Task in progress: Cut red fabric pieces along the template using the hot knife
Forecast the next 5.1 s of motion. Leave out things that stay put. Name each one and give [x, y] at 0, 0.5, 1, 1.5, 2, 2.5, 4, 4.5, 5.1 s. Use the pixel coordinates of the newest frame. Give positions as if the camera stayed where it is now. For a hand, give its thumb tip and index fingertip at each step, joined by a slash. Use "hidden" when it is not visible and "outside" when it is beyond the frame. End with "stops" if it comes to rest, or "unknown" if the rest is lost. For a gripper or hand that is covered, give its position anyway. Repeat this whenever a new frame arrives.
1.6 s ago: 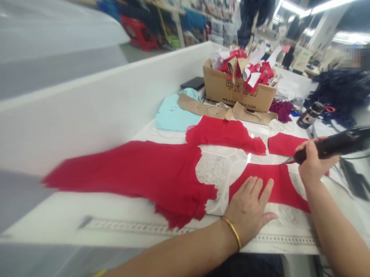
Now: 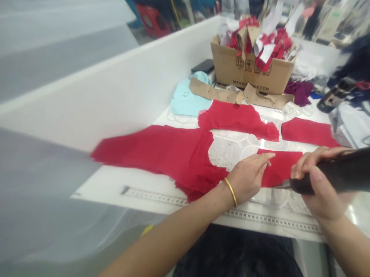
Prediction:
black hot knife: [340, 174] [355, 179] outside outside outside outside outside stops
red fabric piece: [277, 168] [280, 169] [279, 166] [278, 166] [278, 165] [278, 165] [265, 174] [154, 140] [165, 147]
left hand: [264, 164]/[275, 157] [266, 166]/[278, 161] [288, 205]/[297, 183] [292, 213]/[293, 180] [292, 213]/[292, 179] [291, 213]/[292, 179] [240, 162]/[233, 166] [130, 112]/[137, 115] [148, 151]/[154, 152]
right hand: [306, 167]/[322, 159] [327, 166]/[346, 158] [348, 170]/outside [354, 171]/outside outside outside unknown

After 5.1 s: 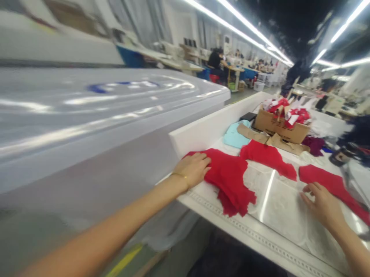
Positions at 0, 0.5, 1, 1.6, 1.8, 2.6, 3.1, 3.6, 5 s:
red fabric piece: [327, 181] [327, 181] [325, 179] [326, 180] [326, 180] [326, 180] [326, 181] [326, 180] [304, 212]
left hand: [208, 166]/[208, 167] [266, 181]/[266, 183] [294, 179]/[293, 182] [295, 176]/[293, 182] [293, 177]/[293, 181] [292, 177]/[292, 181] [292, 177]/[293, 182] [293, 177]/[293, 181] [273, 183]/[270, 181]
right hand: [302, 191]/[304, 193] [325, 193]/[322, 187] [323, 194]/[322, 190] [323, 194]/[322, 191] [324, 194]/[322, 191] [324, 194]/[323, 191] [324, 194]/[323, 191] [324, 189]/[323, 191] [317, 202]/[315, 199]

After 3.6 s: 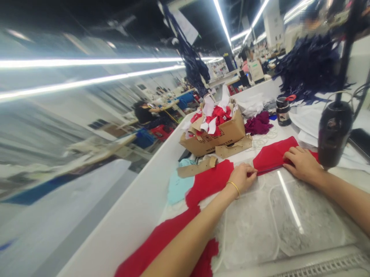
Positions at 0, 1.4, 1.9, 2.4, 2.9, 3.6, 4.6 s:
red fabric piece: [276, 155] [267, 215] [253, 205] [259, 203] [264, 206] [268, 204] [270, 220]
left hand: [254, 173]/[258, 176] [226, 212]/[226, 209] [232, 219]/[236, 210] [271, 217]/[273, 226] [259, 222]/[268, 210] [255, 224]/[274, 212] [259, 182]/[261, 181]
right hand: [284, 162]/[285, 163] [282, 184]/[280, 180] [283, 177]/[281, 173] [283, 176]/[281, 172] [283, 176]/[279, 172] [285, 175]/[281, 171] [288, 171]/[284, 170]

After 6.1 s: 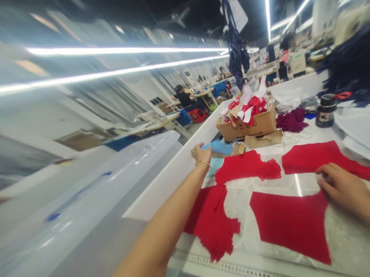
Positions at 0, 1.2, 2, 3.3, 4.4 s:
red fabric piece: [292, 222] [291, 219] [299, 220] [275, 235] [275, 235]
sheer red fabric piece: hidden [244, 166] [244, 166] [235, 168] outside
left hand: [216, 139]/[211, 138] [279, 182]/[281, 183] [285, 225]/[291, 215] [269, 179]/[271, 179] outside
right hand: [320, 178]/[318, 177] [334, 176]/[339, 180] [340, 170]/[342, 172] [284, 176]/[282, 174] outside

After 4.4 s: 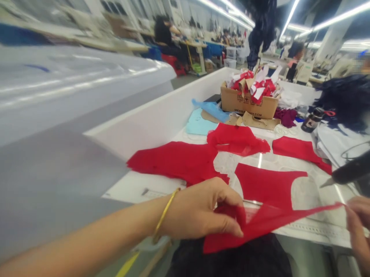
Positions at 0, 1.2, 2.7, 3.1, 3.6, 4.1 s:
black hot knife: [354, 169] [340, 146] [358, 149] [359, 148] [360, 150] hidden
red fabric piece: [266, 185] [275, 188] [255, 179] [255, 178] [258, 177] [271, 179]
sheer red fabric piece: [266, 221] [279, 185] [267, 173] [268, 173] [271, 171] [278, 177]
left hand: [245, 228]/[239, 231] [269, 187]/[272, 175] [301, 208]/[300, 184] [301, 208]/[302, 184] [299, 201]/[300, 181] [280, 205]/[284, 198]
right hand: [342, 209]/[340, 206] [329, 156]/[329, 148] [326, 146]/[339, 146] stops

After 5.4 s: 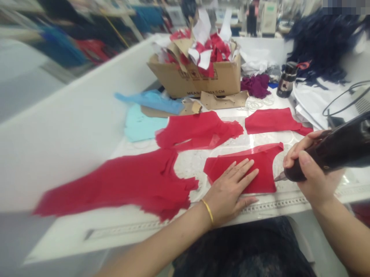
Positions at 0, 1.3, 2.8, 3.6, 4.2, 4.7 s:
black hot knife: [334, 149] [338, 168] [227, 190] [267, 182] [284, 178] [222, 124]
red fabric piece: [246, 171] [247, 171] [230, 173] [240, 174] [240, 175] [233, 178]
sheer red fabric piece: [246, 169] [247, 169] [230, 173] [240, 174] [240, 175] [233, 178]
left hand: [256, 198]/[258, 171] [252, 200]/[259, 178] [204, 194]/[225, 181] [201, 194]/[224, 179] [195, 198]/[220, 183] [205, 200]/[224, 186]
right hand: [295, 152]/[308, 137] [296, 167]/[307, 153] [208, 184]/[213, 165] [246, 175]/[258, 157] [267, 166]/[281, 148] [194, 134]/[208, 124]

